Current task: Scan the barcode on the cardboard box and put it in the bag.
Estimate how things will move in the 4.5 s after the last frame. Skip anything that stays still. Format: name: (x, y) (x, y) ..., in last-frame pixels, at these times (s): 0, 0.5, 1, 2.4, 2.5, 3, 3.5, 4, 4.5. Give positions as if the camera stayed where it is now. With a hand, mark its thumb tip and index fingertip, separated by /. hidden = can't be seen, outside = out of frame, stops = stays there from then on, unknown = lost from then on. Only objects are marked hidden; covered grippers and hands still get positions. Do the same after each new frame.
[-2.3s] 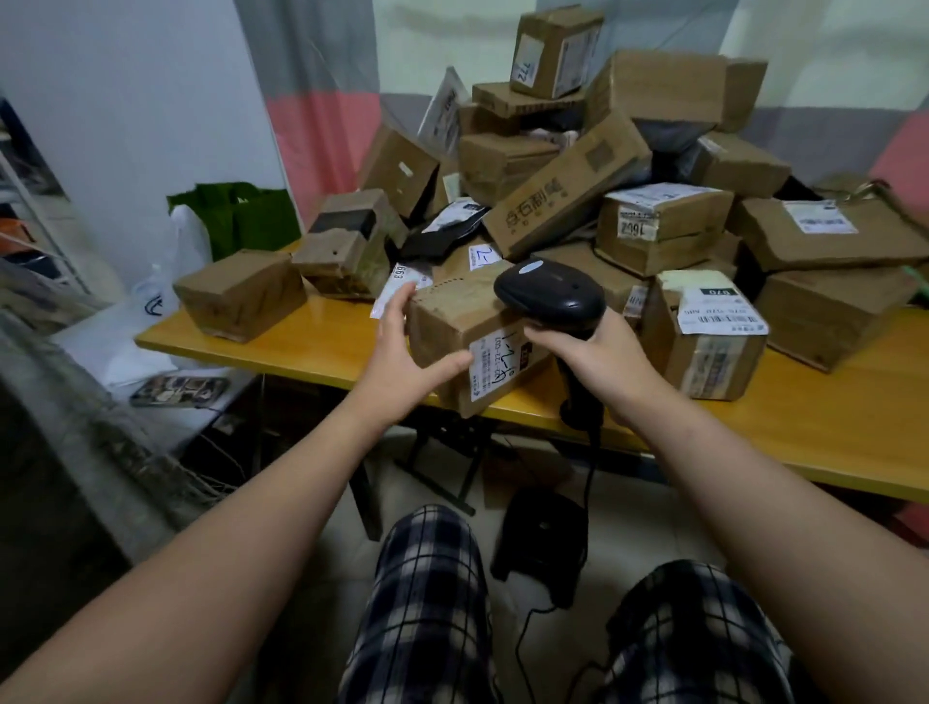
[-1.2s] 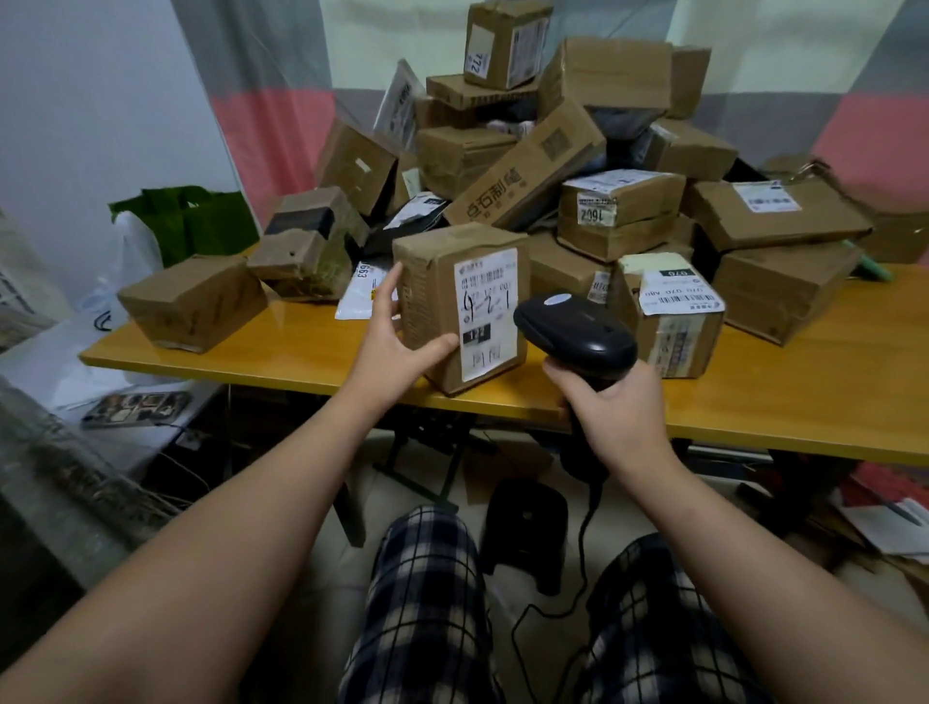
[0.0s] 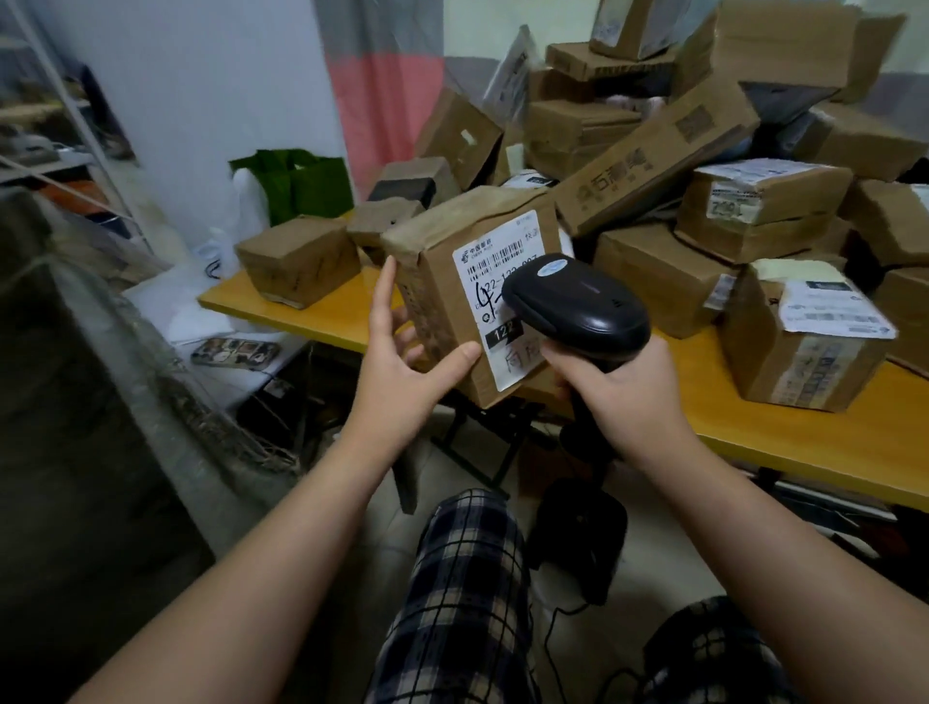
black handheld barcode scanner: (579, 316) (251, 449) (251, 440) (409, 339) (479, 322) (745, 254) (785, 190) (840, 186) (759, 302)
cardboard box with label 122: (476, 290) (11, 540) (169, 471) hidden hidden hidden hidden hidden hidden
long printed cardboard box with label 032: (653, 155) (653, 155) (653, 155) (653, 155) (653, 155) (653, 155) (671, 149) (687, 81) (587, 334)
left hand: (481, 350)/(393, 252) (79, 576)/outside (162, 487)/(104, 478) (317, 391)/(286, 341) (378, 368)/(350, 319) (612, 280)/(590, 227) (646, 197)/(617, 128) (662, 149)/(623, 70) (558, 399)/(563, 323)
right hand: (537, 348)/(552, 332) (248, 490)/(231, 445) (226, 489)/(248, 431) (378, 377)/(404, 331) (441, 358)/(468, 314) (683, 273)/(715, 256) (734, 199)/(754, 198) (778, 188)/(794, 192) (705, 304)/(737, 274)

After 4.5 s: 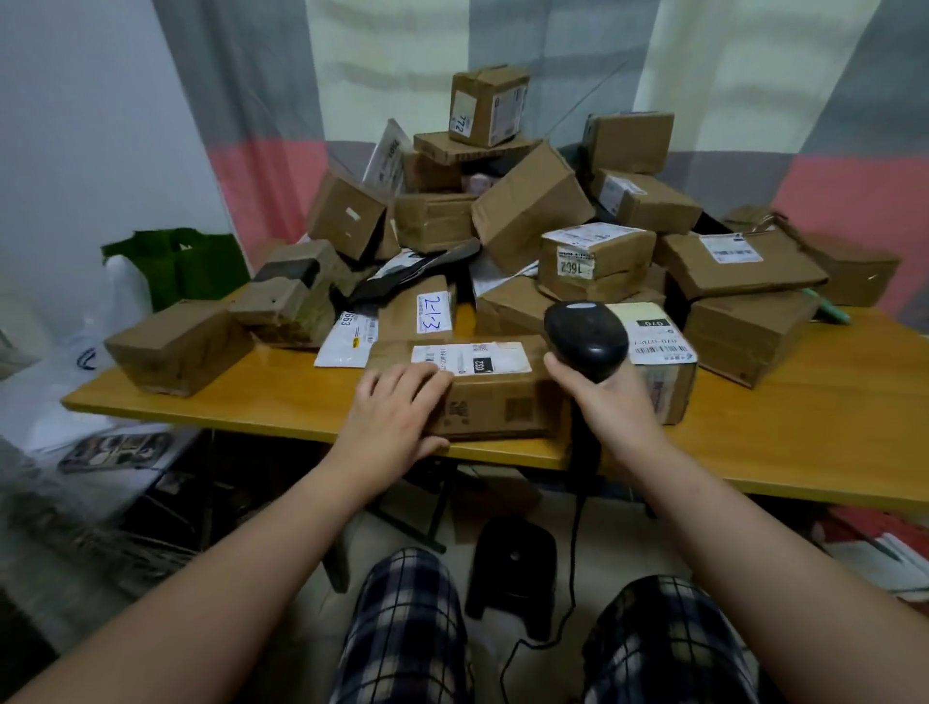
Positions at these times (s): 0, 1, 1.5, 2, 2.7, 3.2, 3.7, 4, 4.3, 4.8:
black handheld barcode scanner: (586, 345) (568, 351) (591, 360) (587, 369) (549, 361) (173, 498) outside (47, 691) (116, 600) (396, 413)
long printed cardboard box with label 032: (467, 386) (457, 324) (500, 332) (494, 320) (455, 306) outside outside outside hidden hidden
left hand: (449, 450)/(443, 380) (421, 287)/(386, 245) (481, 350)/(456, 313) (485, 342)/(459, 307) (445, 347)/(390, 298) (10, 629)/outside outside outside outside (318, 459)/(301, 421)
right hand: (546, 352)/(570, 324) (520, 369)/(560, 328) (542, 377)/(560, 354) (555, 388)/(556, 391) (511, 391)/(520, 398) (153, 563)/(155, 492) outside outside/(48, 680) (115, 639)/(124, 603) (373, 448)/(382, 430)

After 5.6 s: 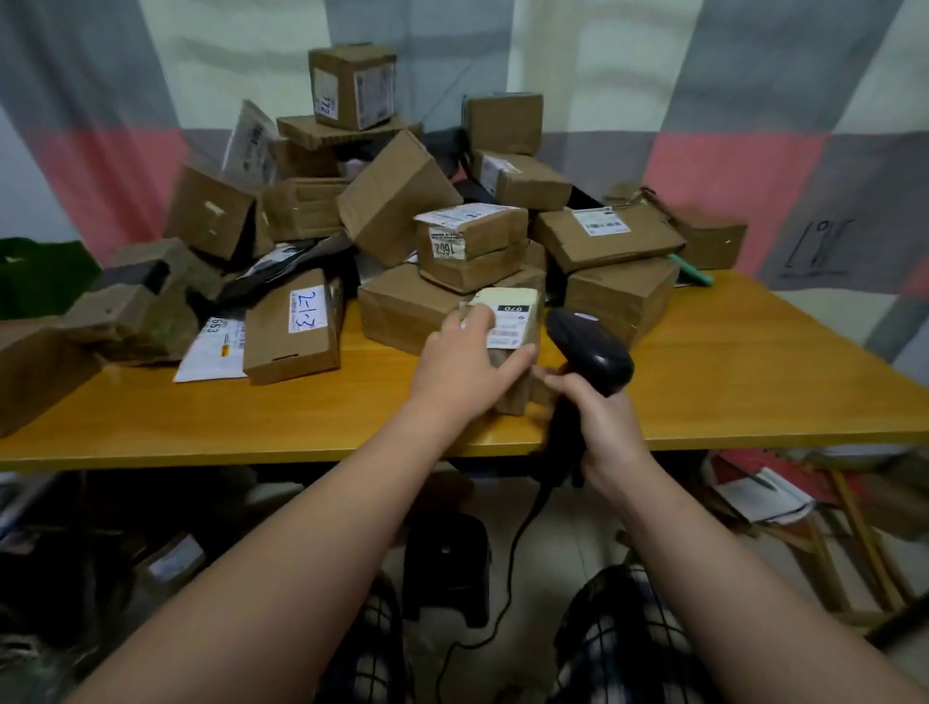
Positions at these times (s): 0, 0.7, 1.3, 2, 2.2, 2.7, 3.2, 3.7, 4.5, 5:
black handheld barcode scanner: (586, 357) (464, 320) (447, 372) (442, 379) (439, 379) (351, 386) outside outside outside (43, 453)
small cardboard box with label 070: (501, 345) (379, 382) (333, 366) (333, 369) (332, 369) (213, 383) outside outside outside hidden
left hand: (532, 347)/(493, 324) (344, 342)/(310, 345) (349, 366)/(306, 300) (339, 368)/(307, 299) (339, 366)/(305, 299) (257, 401)/(183, 332) outside outside outside outside
right hand: (541, 381)/(537, 361) (429, 349)/(434, 327) (411, 398)/(416, 383) (410, 406)/(421, 424) (410, 409)/(421, 432) (323, 425)/(333, 436) outside outside outside (19, 520)/(37, 463)

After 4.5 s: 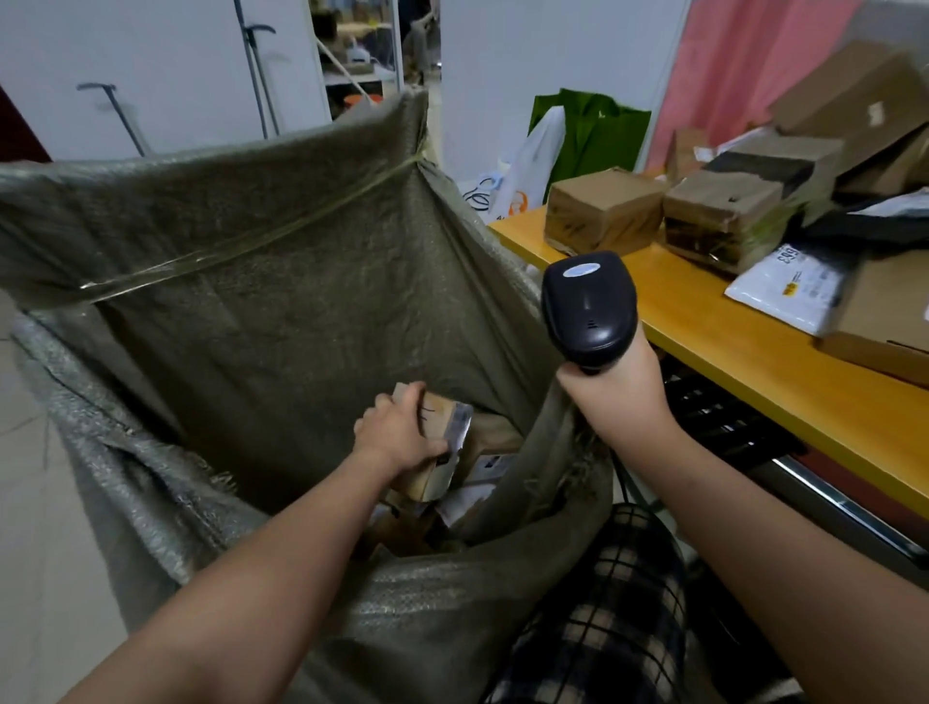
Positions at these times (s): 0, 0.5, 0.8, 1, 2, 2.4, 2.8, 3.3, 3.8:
black handheld barcode scanner: (589, 311) (666, 312) outside outside outside outside outside outside outside
flat cardboard box with blue-bordered stickers: (885, 315) (885, 315) (885, 315) (885, 315) outside outside outside outside outside
left hand: (449, 439)/(420, 381) (556, 327)/(545, 276) (810, 349)/(797, 288) outside/(909, 290) outside outside outside (907, 388)/(869, 362) (903, 383)/(855, 360)
right hand: (565, 365)/(586, 302) (626, 354)/(649, 315) (918, 387)/outside outside outside outside outside outside outside

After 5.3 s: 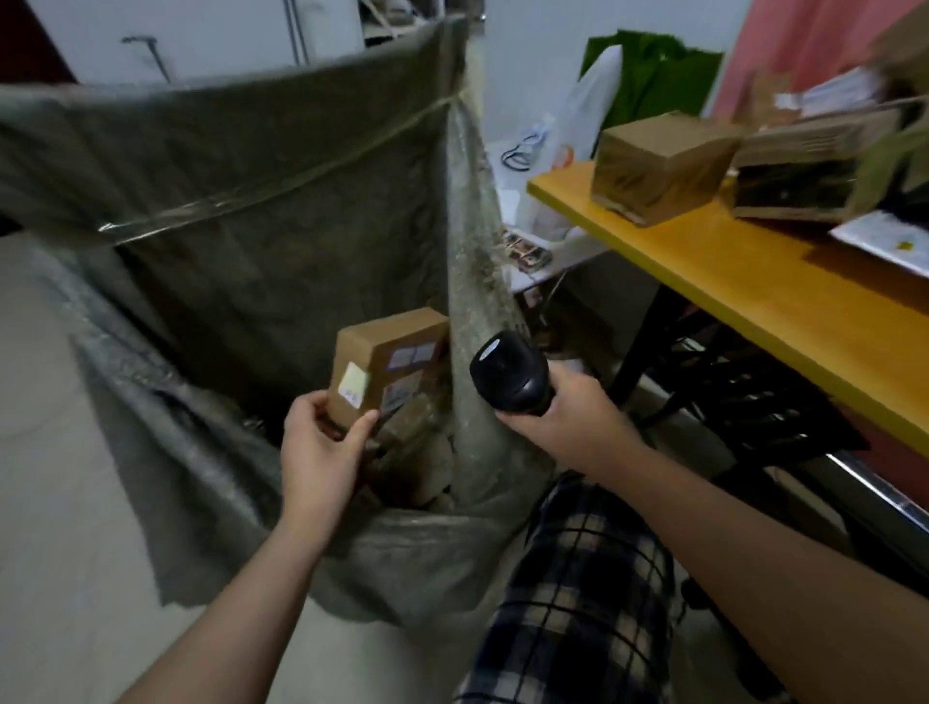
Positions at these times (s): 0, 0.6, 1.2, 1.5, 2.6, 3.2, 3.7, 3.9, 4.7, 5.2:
black handheld barcode scanner: (511, 375) (542, 344) outside outside hidden outside outside outside outside outside
worn cardboard box with 2991 sticker: outside outside outside outside outside outside outside outside outside (908, 312)
left hand: (373, 412)/(338, 391) (420, 369)/(401, 336) (827, 340)/(808, 296) outside outside outside outside outside outside (869, 351)/(797, 214)
right hand: (492, 408)/(508, 378) (521, 372)/(539, 356) outside outside unknown

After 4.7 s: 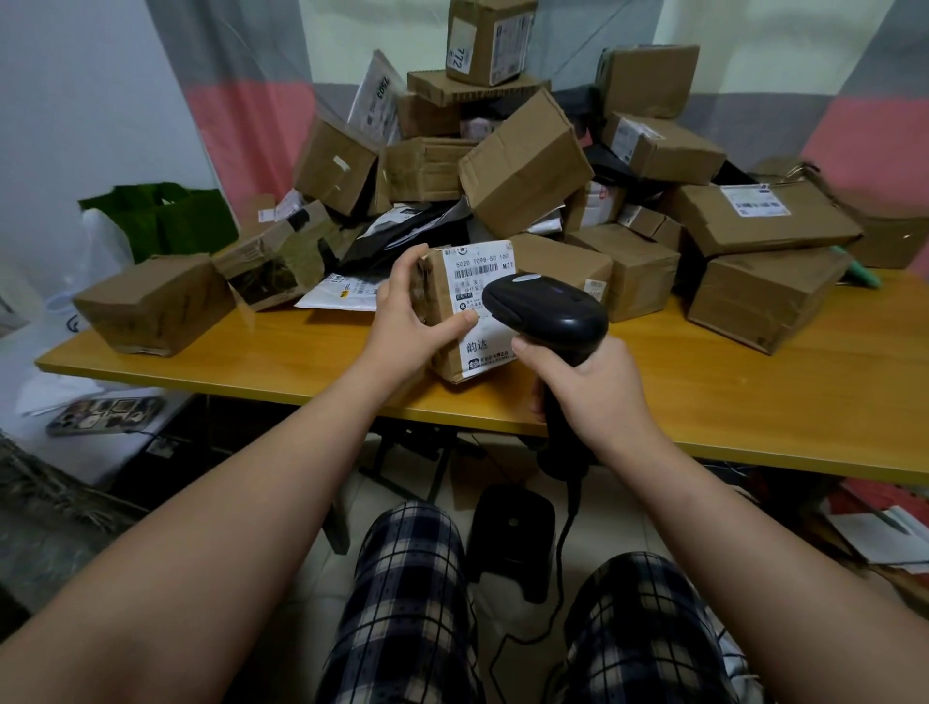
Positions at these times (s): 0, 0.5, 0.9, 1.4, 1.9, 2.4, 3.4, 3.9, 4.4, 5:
black handheld barcode scanner: (549, 321) (297, 363) (141, 489) (137, 509) (126, 477) (172, 424) (268, 289) (396, 308) (485, 346) (510, 345)
worn cardboard box with 2991 sticker: (470, 309) (191, 390) outside outside outside (108, 672) hidden hidden hidden hidden
plain oblong cardboard box with dark lettering: (154, 303) (154, 303) (154, 303) (154, 303) (154, 303) (154, 303) (153, 295) (305, 328) (380, 343) (397, 301)
left hand: (474, 312)/(430, 244) (236, 407)/(122, 352) outside (28, 535)/outside (41, 621)/outside (22, 521)/outside (177, 313)/(113, 285) (290, 326)/(252, 310) (367, 429)/(348, 329) (375, 337)/(333, 312)
right hand: (513, 340)/(522, 352) (277, 418)/(267, 386) (130, 543)/(131, 492) (99, 583)/(131, 521) (119, 533)/(107, 476) (164, 475)/(168, 427) (234, 322)/(251, 322) (353, 343)/(369, 309) (444, 370)/(462, 337) (465, 369)/(483, 345)

